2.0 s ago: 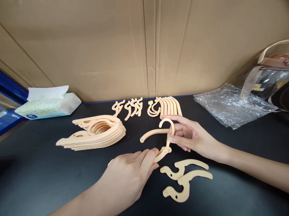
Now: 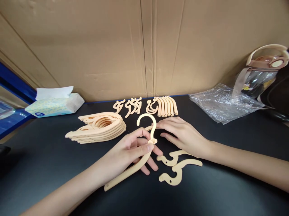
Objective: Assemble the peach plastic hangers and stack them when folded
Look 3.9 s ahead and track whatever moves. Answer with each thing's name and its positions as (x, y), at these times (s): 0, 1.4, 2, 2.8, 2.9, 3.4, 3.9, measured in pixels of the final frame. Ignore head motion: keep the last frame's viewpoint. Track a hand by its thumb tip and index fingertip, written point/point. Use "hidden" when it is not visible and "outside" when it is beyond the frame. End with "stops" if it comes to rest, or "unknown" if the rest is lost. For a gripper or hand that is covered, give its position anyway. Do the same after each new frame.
peach folding hanger with hook: (148, 150) (143, 145) stops
curved peach hanger arm: (150, 127) (158, 137) (158, 140) stops
left hand: (158, 143)/(152, 144) (150, 136)/(159, 134) (148, 134)/(156, 131) (148, 134)/(158, 134) (149, 135)/(158, 134) (149, 136)/(158, 136) (150, 138)/(155, 142)
right hand: (163, 133)/(153, 129) (162, 138)/(158, 135) (162, 140)/(156, 137) (162, 139)/(158, 137) (163, 139)/(158, 137) (162, 139)/(160, 137) (163, 140)/(161, 138)

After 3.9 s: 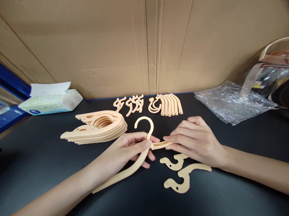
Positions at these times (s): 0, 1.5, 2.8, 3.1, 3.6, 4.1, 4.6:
peach folding hanger with hook: (146, 150) (147, 151) (157, 152) (169, 143) (171, 136) (171, 136) (170, 137)
curved peach hanger arm: (164, 144) (166, 146) (161, 128) (167, 117) (163, 117) (161, 124) (162, 127)
left hand: (155, 140)/(160, 144) (160, 143)/(152, 154) (163, 163)/(161, 164) (164, 170)/(168, 148) (152, 150)/(158, 147) (150, 150)/(159, 146) (152, 153)/(161, 150)
right hand: (169, 142)/(166, 140) (167, 149)/(166, 144) (168, 150)/(159, 140) (173, 129)/(170, 131) (180, 125)/(172, 129) (179, 126)/(169, 130) (179, 125)/(169, 130)

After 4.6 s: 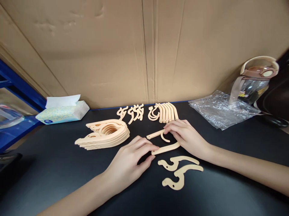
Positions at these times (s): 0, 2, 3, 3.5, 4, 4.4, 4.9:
peach folding hanger with hook: (167, 142) (174, 147) stops
curved peach hanger arm: (160, 133) (170, 135) stops
peach S-shaped hanger clip: (175, 161) (178, 167) (173, 161) (169, 152) (168, 151) (171, 160) (177, 177)
left hand: (152, 155)/(160, 152) (167, 173)/(169, 168) (164, 176)/(165, 177) (161, 166)/(161, 168) (159, 163)/(165, 159) (162, 173)/(171, 174) (172, 190)/(176, 183)

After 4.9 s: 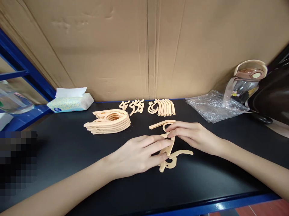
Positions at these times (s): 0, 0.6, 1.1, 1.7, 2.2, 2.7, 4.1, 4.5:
curved peach hanger arm: (164, 122) (164, 122) (164, 122) (164, 121) (166, 121) (168, 119) stops
peach S-shaped hanger clip: (168, 151) (165, 155) (152, 140) (152, 139) (151, 139) (152, 138) (151, 142) (151, 143)
left hand: (162, 156)/(167, 155) (165, 160)/(155, 153) (155, 141)/(148, 143) (150, 141)/(147, 142) (151, 141)/(147, 142) (151, 140)/(148, 144) (161, 148)/(146, 147) (161, 148)/(148, 148)
right hand: (178, 135)/(170, 140) (172, 136)/(165, 135) (170, 139)/(166, 135) (170, 138)/(169, 139) (171, 136)/(171, 140) (172, 136)/(170, 138) (169, 142)/(171, 142) (169, 143)/(170, 143)

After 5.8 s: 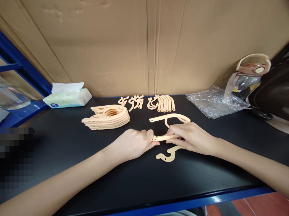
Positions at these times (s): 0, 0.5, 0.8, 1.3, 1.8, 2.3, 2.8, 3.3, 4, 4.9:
curved peach hanger arm: (169, 116) (169, 118) (169, 118) (169, 118) (168, 119) (168, 117) (165, 115) (165, 122) (165, 123) (167, 113)
peach S-shaped hanger clip: (153, 139) (153, 139) hidden hidden hidden hidden (149, 144) (149, 144) (149, 142) (153, 122)
left hand: (157, 141)/(146, 141) (156, 140)/(146, 141) (155, 141)/(146, 142) (155, 140)/(146, 141) (155, 140)/(146, 142) (154, 142)/(147, 144) (153, 142)/(146, 146) (153, 142)/(147, 145) (154, 140)/(148, 143) (147, 131)/(156, 132)
right hand: (168, 139)/(170, 141) (169, 141)/(171, 141) (169, 142)/(172, 141) (169, 142)/(172, 141) (169, 142)/(172, 141) (169, 141)/(172, 142) (171, 140)/(171, 137) (172, 128)/(170, 127) (171, 131)/(167, 130) (172, 124)/(168, 120)

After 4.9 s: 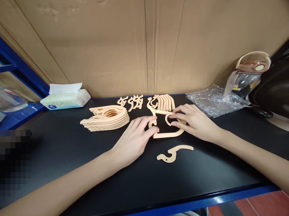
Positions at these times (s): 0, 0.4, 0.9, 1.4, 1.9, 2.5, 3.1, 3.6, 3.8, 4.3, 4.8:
peach folding hanger with hook: (170, 125) (171, 124) (171, 125) (171, 125) (170, 125) (169, 126) (167, 131) (165, 132) (163, 133) (150, 141) (148, 140)
curved peach hanger arm: (168, 113) (167, 107) (168, 107) (168, 107) (167, 109) (166, 113) (164, 123) (162, 124) (163, 124) (157, 141) (151, 143)
peach S-shaped hanger clip: (153, 122) (161, 124) (163, 127) (165, 132) (166, 133) (162, 134) (160, 134) (156, 130) (154, 128) (149, 128) (153, 129)
left hand: (147, 132)/(156, 133) (149, 133)/(156, 136) (155, 144)/(157, 138) (157, 140)/(156, 140) (157, 140)/(157, 140) (156, 139)/(157, 139) (156, 138)/(156, 138) (149, 130)/(150, 130) (148, 130)/(150, 129) (148, 132)/(148, 131) (146, 133)/(154, 129)
right hand: (172, 124)/(169, 120) (173, 120)/(171, 117) (174, 120)/(172, 116) (173, 121)/(170, 117) (172, 122)/(170, 119) (172, 125)/(169, 121) (171, 133)/(166, 130) (171, 135)/(164, 132) (171, 137)/(163, 133) (168, 150)/(158, 141) (168, 143)/(161, 135)

